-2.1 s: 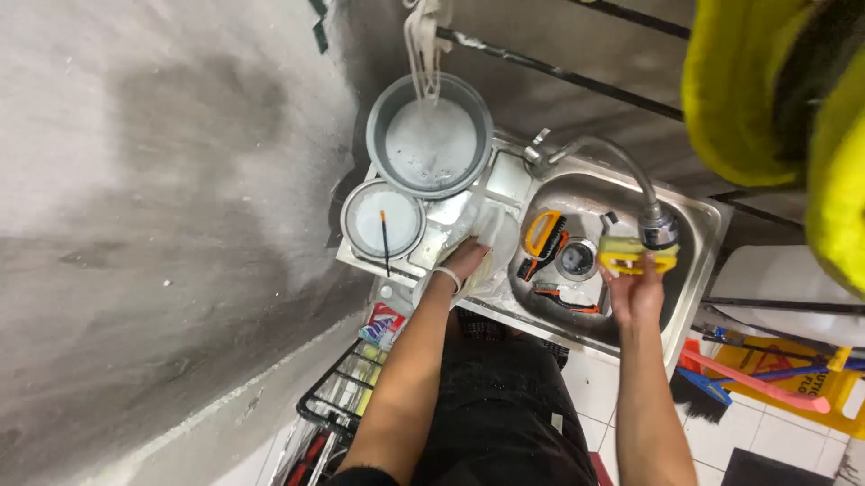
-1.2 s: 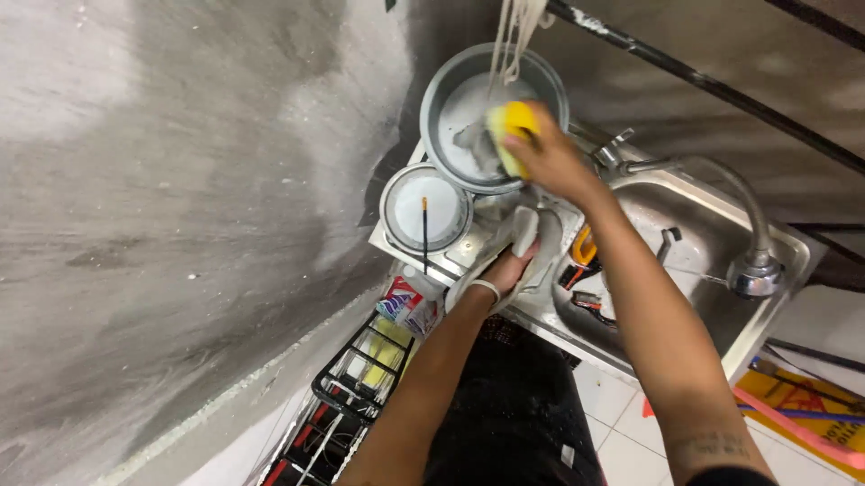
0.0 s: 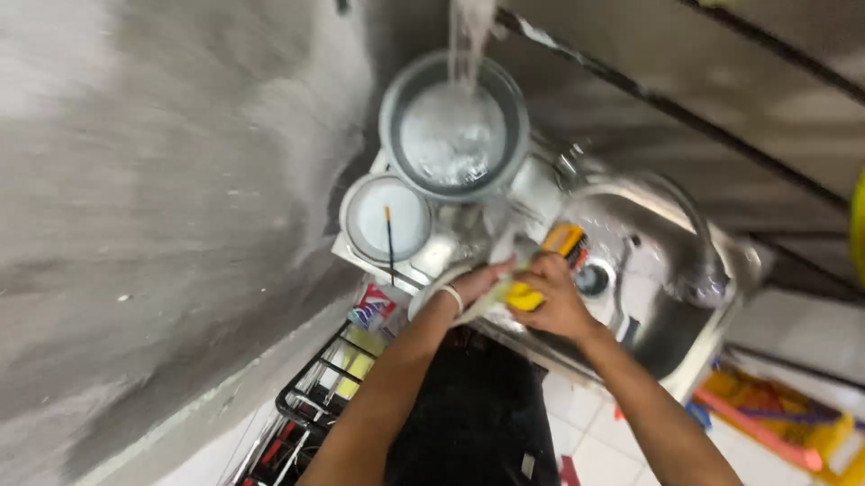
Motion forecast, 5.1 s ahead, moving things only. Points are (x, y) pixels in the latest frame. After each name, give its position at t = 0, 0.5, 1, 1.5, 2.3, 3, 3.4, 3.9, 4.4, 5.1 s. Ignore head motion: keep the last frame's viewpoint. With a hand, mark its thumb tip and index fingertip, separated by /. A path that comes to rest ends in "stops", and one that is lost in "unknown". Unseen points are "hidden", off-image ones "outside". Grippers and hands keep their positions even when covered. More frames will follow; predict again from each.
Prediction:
yellow scrub brush: (523, 293) (530, 283) (529, 278) (532, 284) (509, 294) (537, 273) (531, 273) (573, 302) (484, 134) (515, 333)
white sneaker: (481, 281) (484, 282) (484, 280) (486, 280) (483, 278) (492, 279) (489, 274) (489, 318) (472, 343) (484, 336)
left hand: (527, 258)/(526, 277) (528, 258)/(532, 275) (519, 250)/(525, 267) (508, 253)/(515, 267) (518, 250)/(519, 242) (527, 248)/(526, 247) (524, 236)/(518, 242) (467, 268)/(501, 269) (463, 290)/(486, 306) (485, 269)/(506, 292)
right hand: (505, 311)/(515, 279) (522, 276)/(538, 261) (519, 273)/(533, 261) (538, 237)/(548, 229) (488, 296)/(509, 280) (548, 258)/(562, 258) (559, 253)/(588, 256) (601, 295)/(587, 317) (484, 148)/(493, 144) (503, 352)/(510, 348)

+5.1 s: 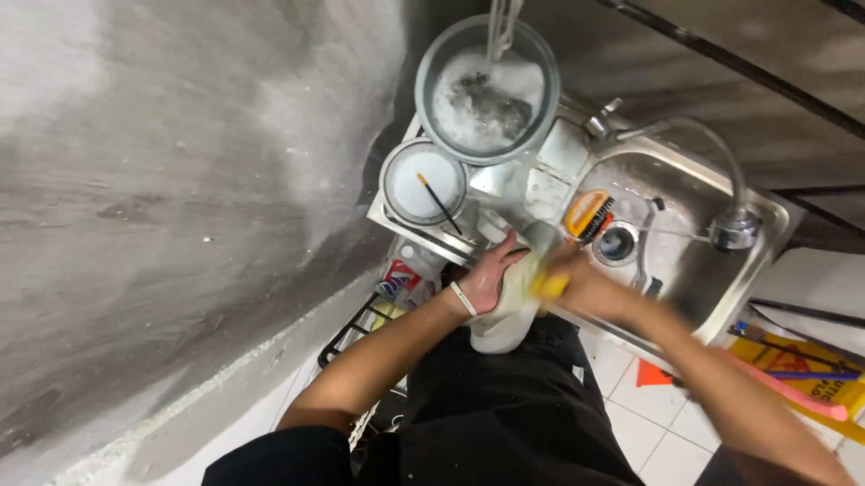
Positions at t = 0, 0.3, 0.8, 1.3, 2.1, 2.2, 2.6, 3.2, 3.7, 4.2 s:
yellow scrub brush: (547, 282) (540, 327) (535, 318) (537, 300) (597, 284) (584, 299) (552, 290) (517, 304) (542, 291) (541, 293)
white sneaker: (514, 292) (535, 296) (534, 288) (532, 281) (535, 273) (548, 255) (568, 244) (570, 241) (581, 237) (544, 245)
left hand: (517, 227)/(535, 253) (543, 246)/(559, 273) (514, 250)/(552, 276) (509, 245)/(554, 279) (541, 295)/(545, 269) (561, 275)/(557, 254) (573, 258)/(570, 243) (571, 249)/(568, 236) (590, 219)/(582, 221) (569, 211)/(570, 212)
right hand: (536, 300)/(542, 296) (570, 287)/(580, 283) (533, 315)/(546, 309) (534, 338)/(547, 332) (591, 293)/(597, 283) (572, 316)/(583, 305) (519, 307)/(531, 294) (491, 338)/(502, 327) (517, 323)/(528, 314) (512, 330)/(530, 324)

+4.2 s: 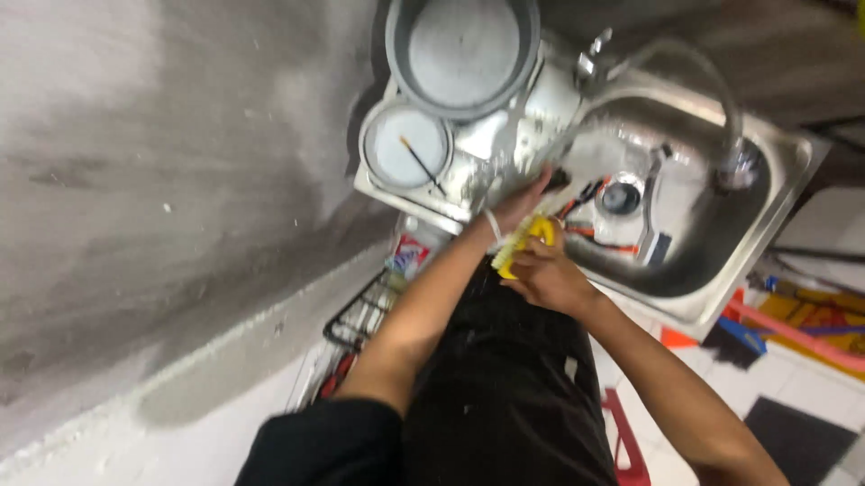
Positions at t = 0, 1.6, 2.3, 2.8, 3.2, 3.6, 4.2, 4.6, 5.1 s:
yellow scrub brush: (526, 246) (539, 254) (558, 279) (584, 276) (577, 267) (602, 259) (635, 253) (592, 264) (608, 262)
white sneaker: (527, 196) (558, 199) (576, 196) (560, 195) (560, 185) (559, 185) (555, 190) (555, 181) (538, 191)
left hand: (548, 155)/(555, 159) (573, 208)/(567, 198) (563, 256)/(550, 255) (580, 247)/(574, 238) (572, 246)/(569, 240) (576, 245)/(572, 241) (571, 245)/(568, 240) (576, 243)/(563, 242) (577, 243)/(570, 234)
right hand: (498, 285)/(516, 278) (503, 282)/(521, 275) (533, 300)/(544, 297) (552, 291)/(563, 294) (553, 289)/(566, 290) (553, 286)/(568, 288) (587, 269)/(605, 256) (587, 278)/(595, 263) (598, 269)/(599, 281)

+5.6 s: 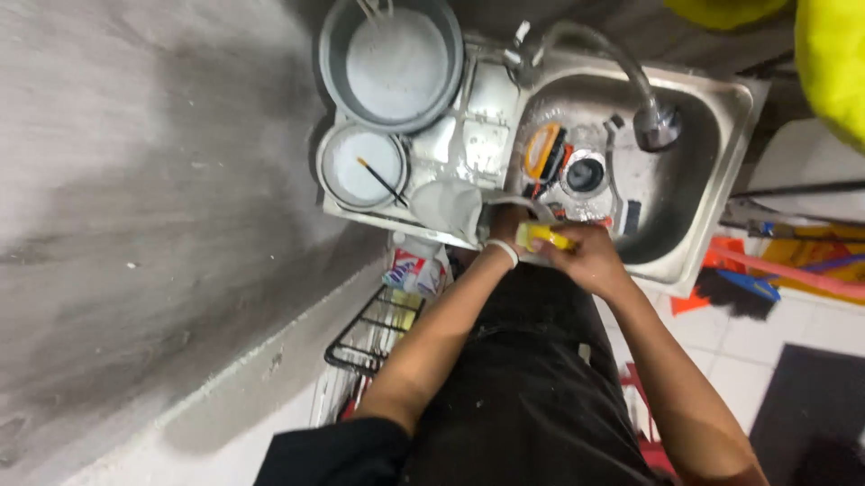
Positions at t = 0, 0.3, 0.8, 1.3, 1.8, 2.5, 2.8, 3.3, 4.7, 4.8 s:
yellow scrub brush: (543, 236) (548, 234) (578, 214) (570, 213) (562, 207) (569, 201) (561, 216) (566, 225) (531, 204) (515, 211)
white sneaker: (473, 215) (470, 223) (471, 228) (472, 231) (463, 223) (466, 229) (466, 222) (462, 233) (458, 225) (446, 229)
left hand: (538, 223)/(530, 222) (537, 221)/(533, 223) (533, 222)/(526, 226) (530, 233)/(523, 221) (536, 221)/(531, 220) (539, 220)/(531, 227) (540, 221)/(532, 219) (531, 227)/(530, 226) (464, 228)/(478, 214) (460, 224)/(471, 212)
right hand: (547, 236)/(554, 240) (555, 238)/(558, 237) (563, 230)/(568, 230) (547, 248)/(553, 233) (555, 256)/(559, 237) (560, 254)/(581, 243) (555, 258)/(557, 238) (551, 243)/(565, 243) (541, 204)/(539, 225) (531, 204)/(531, 226)

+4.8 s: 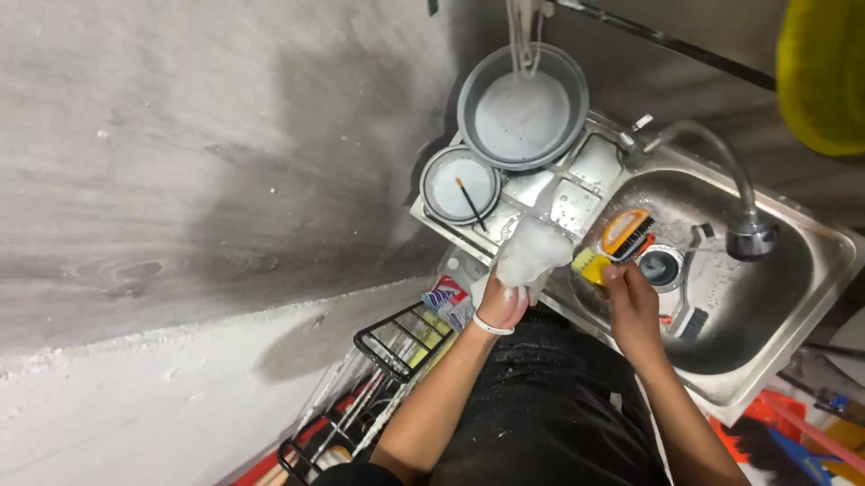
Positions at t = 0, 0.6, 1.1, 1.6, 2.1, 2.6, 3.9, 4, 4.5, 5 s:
yellow scrub brush: (593, 266) (572, 235) (594, 313) (606, 302) (624, 288) (575, 243) (557, 243) (541, 202) (545, 251) (523, 254)
white sneaker: (527, 258) (523, 251) (555, 249) (543, 252) (530, 242) (526, 244) (534, 219) (530, 207) (521, 222) (487, 231)
left hand: (541, 258)/(554, 252) (584, 246)/(591, 246) (591, 275)/(589, 276) (568, 272)/(577, 248) (559, 266)/(559, 269) (567, 289)/(567, 283) (516, 210)/(536, 202) (515, 220)/(531, 222) (495, 211)/(513, 203) (467, 223)/(492, 211)
right hand: (612, 265)/(603, 285) (561, 251)/(586, 269) (591, 303)/(608, 327) (601, 297)/(620, 316) (608, 279)/(630, 303) (573, 247)/(593, 267) (541, 235)/(560, 246) (535, 225)/(557, 229) (531, 256)/(552, 253) (512, 261)/(534, 266)

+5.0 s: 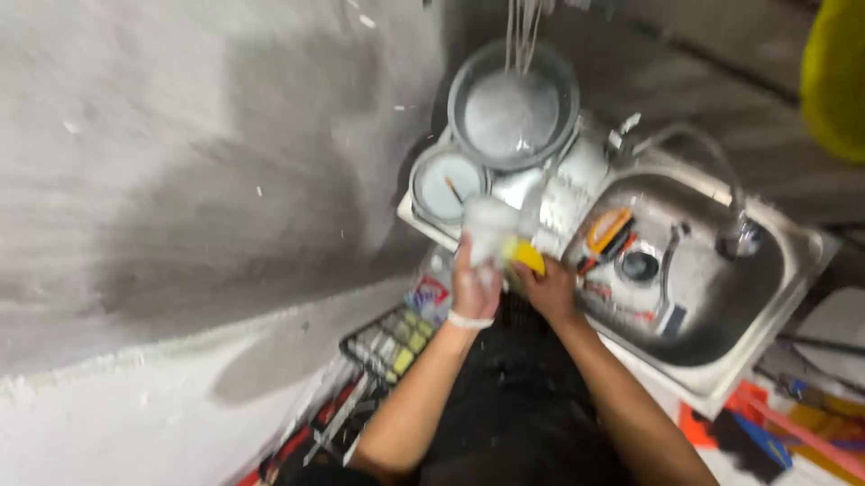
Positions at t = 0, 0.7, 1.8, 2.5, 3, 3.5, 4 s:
yellow scrub brush: (523, 255) (530, 257) (507, 270) (508, 253) (540, 263) (569, 255) (598, 236)
white sneaker: (489, 234) (495, 238) (482, 234) (474, 238) (486, 255) (479, 255) (532, 256)
left hand: (470, 225)/(494, 213) (488, 245)/(498, 230) (466, 236)/(486, 233) (450, 230)/(476, 228) (495, 286)/(493, 266) (473, 247)/(477, 239) (523, 233)/(523, 232)
right hand: (513, 263)/(533, 267) (503, 285)/(520, 259) (490, 280)/(503, 271) (492, 260)/(502, 260) (532, 263)/(535, 274) (561, 253)/(566, 256) (610, 230)/(606, 241)

